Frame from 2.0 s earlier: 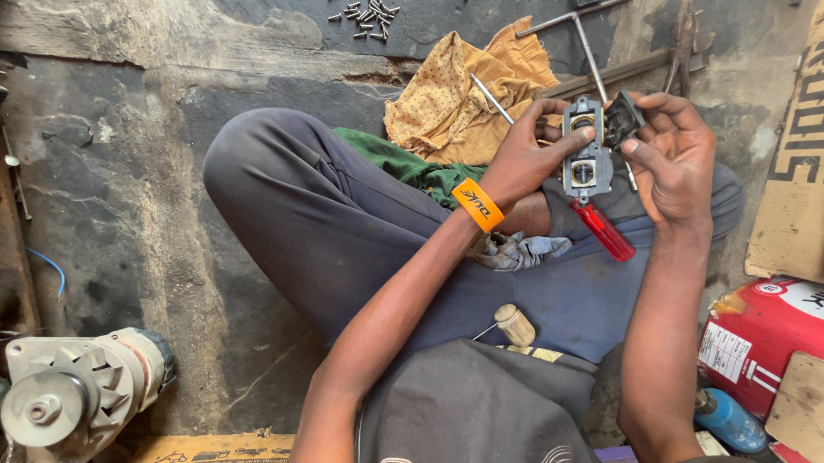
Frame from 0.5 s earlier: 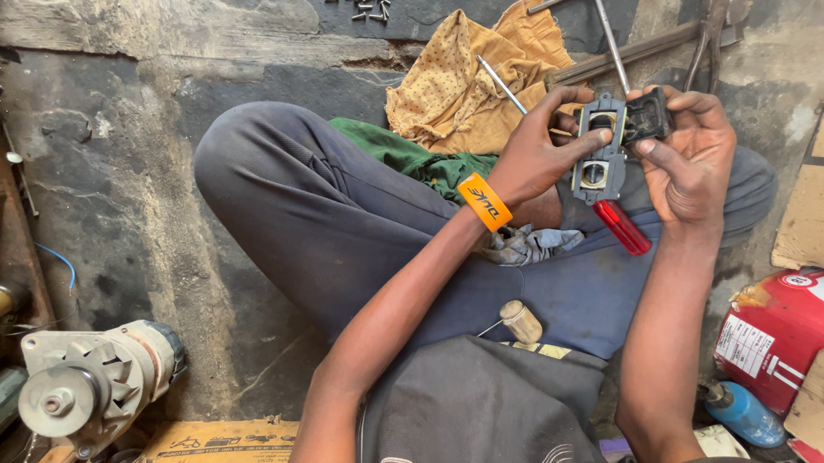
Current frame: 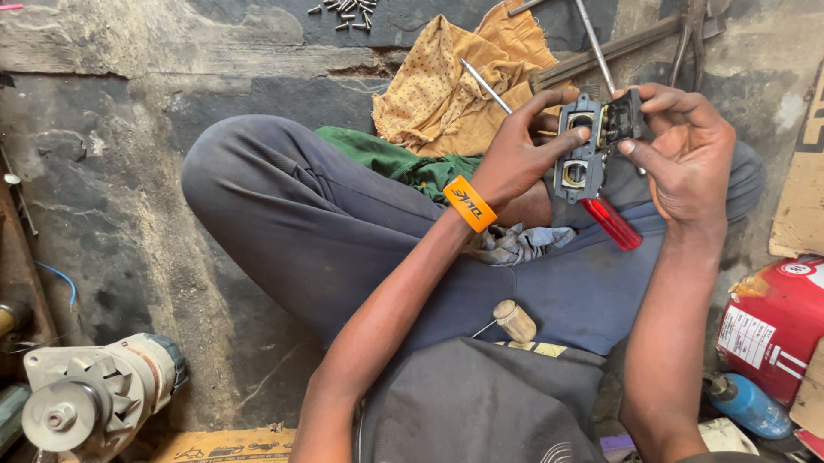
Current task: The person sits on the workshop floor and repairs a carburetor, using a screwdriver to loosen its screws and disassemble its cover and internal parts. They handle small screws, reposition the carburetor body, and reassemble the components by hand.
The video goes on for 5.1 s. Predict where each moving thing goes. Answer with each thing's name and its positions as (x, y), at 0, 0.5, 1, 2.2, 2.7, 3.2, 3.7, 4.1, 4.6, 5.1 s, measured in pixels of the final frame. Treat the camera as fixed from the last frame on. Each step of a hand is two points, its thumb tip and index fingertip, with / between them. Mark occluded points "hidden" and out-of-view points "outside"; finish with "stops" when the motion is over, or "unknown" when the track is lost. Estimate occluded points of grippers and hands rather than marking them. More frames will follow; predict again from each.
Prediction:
dark metal carburetor body: (582, 150) (579, 148) (558, 141) (519, 154) (516, 160) (516, 163) (519, 165) (521, 168) (523, 143) (534, 146)
black square carburetor cover: (624, 118) (614, 120) (578, 117) (535, 130) (531, 135) (526, 139) (529, 143) (530, 147) (530, 123) (542, 126)
left hand: (583, 137)/(580, 99) (580, 135)/(577, 96) (561, 124)/(563, 101) (517, 108)/(546, 126) (509, 107)/(548, 132) (507, 107)/(547, 132) (507, 111)/(550, 137) (512, 113)/(550, 140) (524, 109)/(532, 96) (542, 123)/(543, 109)
right hand: (619, 148)/(647, 113) (613, 147)/(628, 108) (589, 146)/(592, 110) (562, 153)/(583, 91) (576, 155)/(592, 100) (580, 160)/(596, 111) (584, 165)/(603, 121) (587, 169)/(607, 125) (559, 146)/(567, 106) (560, 134)/(547, 110)

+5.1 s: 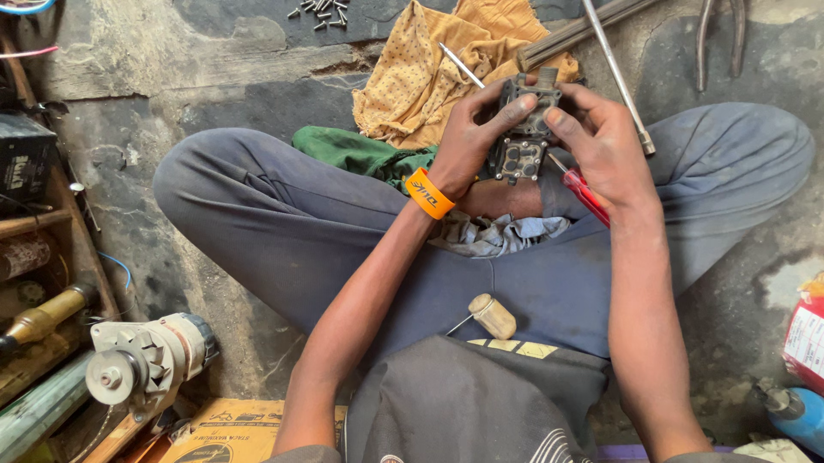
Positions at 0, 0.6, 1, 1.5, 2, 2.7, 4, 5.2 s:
dark metal carburetor body: (525, 130) (529, 123) (543, 119) (535, 130) (527, 126) (407, 55) (275, 29) (447, 67)
black square carburetor cover: (533, 107) (544, 101) (559, 108) (549, 107) (534, 102) (400, 33) (247, 15) (452, 43)
left hand: (527, 104)/(536, 88) (550, 126)/(536, 77) (564, 150)/(541, 74) (547, 119)/(535, 111) (536, 104)/(537, 102) (397, 16)/(397, 17) (231, 20)/(243, 4) (454, 33)/(448, 29)
right hand: (550, 114)/(541, 88) (560, 117)/(550, 79) (573, 126)/(556, 87) (565, 100)/(551, 95) (556, 103)/(542, 94) (640, 71)/(624, 68) outside (503, 69)/(505, 61)

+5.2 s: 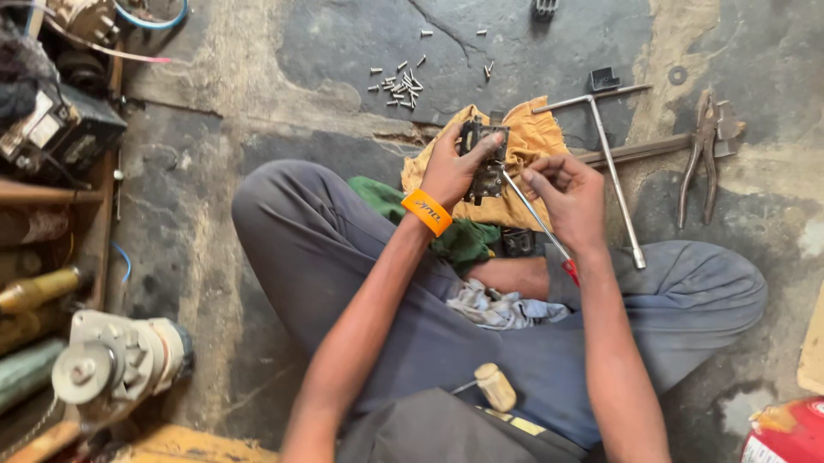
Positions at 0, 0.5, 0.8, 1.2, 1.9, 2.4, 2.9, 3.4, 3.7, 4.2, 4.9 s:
dark metal carburetor body: (484, 159) (485, 167) (489, 164) (494, 162) (496, 164) (497, 166) (495, 160) (498, 159) (504, 154) (493, 152) (517, 149)
black square carburetor cover: (492, 143) (491, 149) (498, 147) (503, 147) (507, 149) (508, 150) (507, 146) (510, 146) (516, 143) (504, 141) (527, 137)
left hand: (497, 136)/(490, 132) (493, 147)/(491, 143) (502, 147)/(492, 140) (508, 151)/(491, 141) (511, 157)/(491, 145) (511, 157)/(494, 147) (510, 155)/(489, 142) (514, 157)/(491, 137) (519, 159)/(493, 129) (510, 149)/(481, 129) (523, 168)/(504, 118)
right hand: (529, 173)/(532, 167) (515, 175)/(517, 166) (523, 170)/(524, 160) (523, 172)/(524, 161) (520, 167)/(525, 170) (527, 167)/(528, 173) (522, 176)/(524, 162) (520, 172)/(524, 168) (530, 159)/(530, 173) (520, 178)/(520, 163) (535, 153)/(519, 172)

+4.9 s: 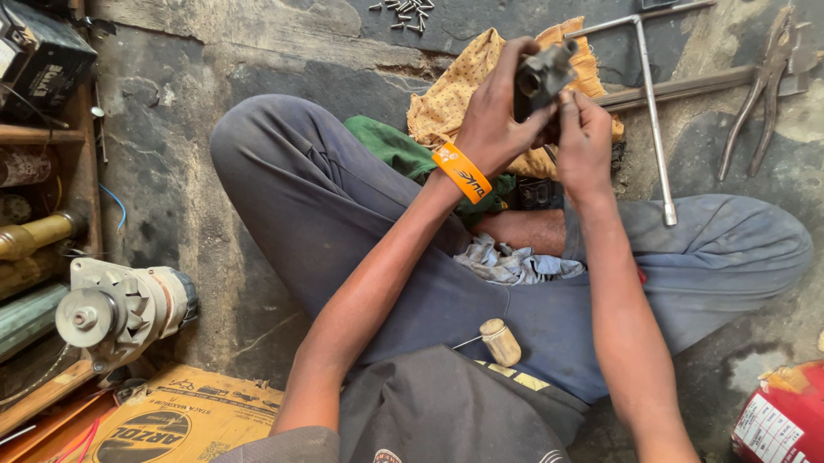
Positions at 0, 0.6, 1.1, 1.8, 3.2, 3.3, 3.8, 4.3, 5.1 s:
dark metal carburetor body: (542, 85) (531, 79) (537, 80) (534, 74) (536, 77) (536, 78) (543, 80) (563, 107) outside
black square carburetor cover: (555, 69) (543, 66) (549, 70) (545, 64) (547, 66) (547, 67) (554, 72) (569, 94) outside
left hand: (548, 108)/(529, 45) (532, 107)/(521, 43) (536, 109)/(525, 47) (535, 106)/(519, 46) (539, 103)/(520, 49) (541, 104)/(522, 50) (541, 108)/(530, 41) (536, 114)/(562, 63) outside
right hand: (562, 90)/(542, 112) (553, 103)/(558, 94) (563, 94)/(565, 101) (553, 102)/(560, 93) (557, 100)/(560, 96) (558, 98)/(560, 96) (565, 86)/(556, 95) (591, 93)/(572, 84) (573, 91)/(560, 107)

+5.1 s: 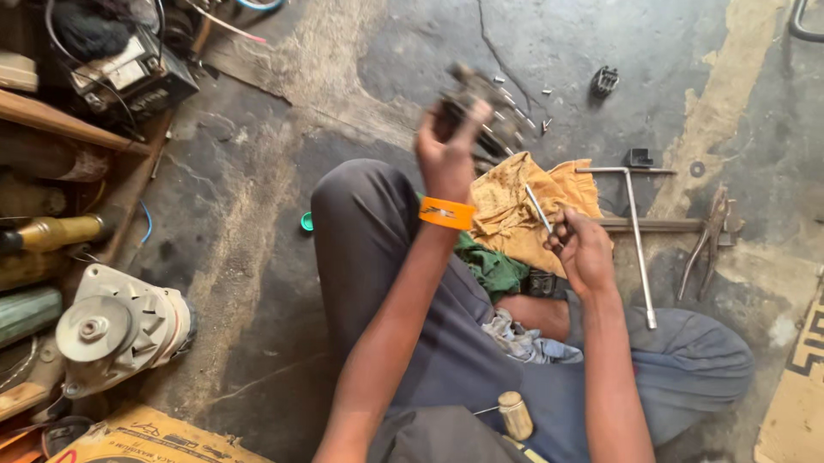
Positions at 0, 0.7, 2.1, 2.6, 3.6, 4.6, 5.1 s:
dark metal carburetor body: (479, 113) (475, 107) (519, 207) (523, 209) (527, 200) (535, 195) (536, 199)
black square carburetor cover: (471, 94) (462, 89) (537, 198) (539, 199) (536, 197) (543, 193) (544, 196)
left hand: (482, 112)/(467, 104) (456, 94)/(449, 92) (536, 215)/(527, 182) (537, 218)/(525, 181) (538, 213)/(519, 179) (532, 213)/(531, 170) (535, 216)/(530, 171)
right hand: (573, 209)/(562, 219) (475, 131)/(485, 126) (557, 207)/(563, 199) (558, 204)/(565, 196) (552, 205)/(552, 202) (560, 205)/(562, 201) (558, 207)/(564, 203)

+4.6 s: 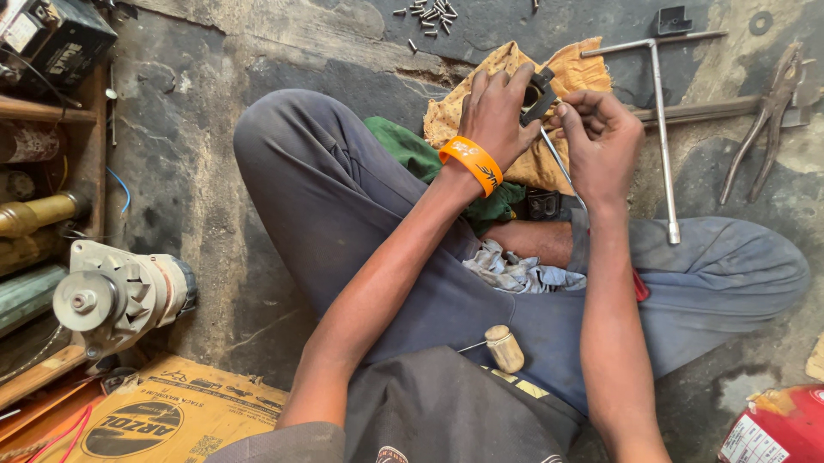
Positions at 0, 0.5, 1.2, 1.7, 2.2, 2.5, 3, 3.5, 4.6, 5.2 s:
dark metal carburetor body: (534, 98) (536, 102) (540, 100) (542, 101) (541, 99) (547, 91) (545, 97) (545, 98) (554, 105) (553, 104)
black square carburetor cover: (545, 93) (546, 96) (549, 94) (552, 95) (551, 93) (558, 83) (557, 90) (557, 90) (565, 97) (564, 95)
small metal screw: (559, 102) (563, 102) (565, 102) (563, 101) (562, 101) (565, 99) (572, 99) (567, 101) (576, 105) (578, 106)
left hand: (534, 120)/(527, 65) (538, 123)/(526, 67) (538, 123)/(529, 65) (539, 124)/(532, 68) (539, 123)/(533, 68) (539, 118)/(538, 52) (547, 116)/(537, 62) (545, 120)/(536, 63) (551, 131)/(548, 69) (554, 126)/(546, 74)
right hand: (563, 105)/(565, 100) (561, 108)/(568, 102) (567, 107)/(571, 100) (567, 103)/(566, 105) (565, 106)/(567, 107) (571, 100)/(568, 103) (572, 107)/(582, 97) (569, 105)/(575, 95) (585, 96)/(580, 124) (577, 112)/(583, 104)

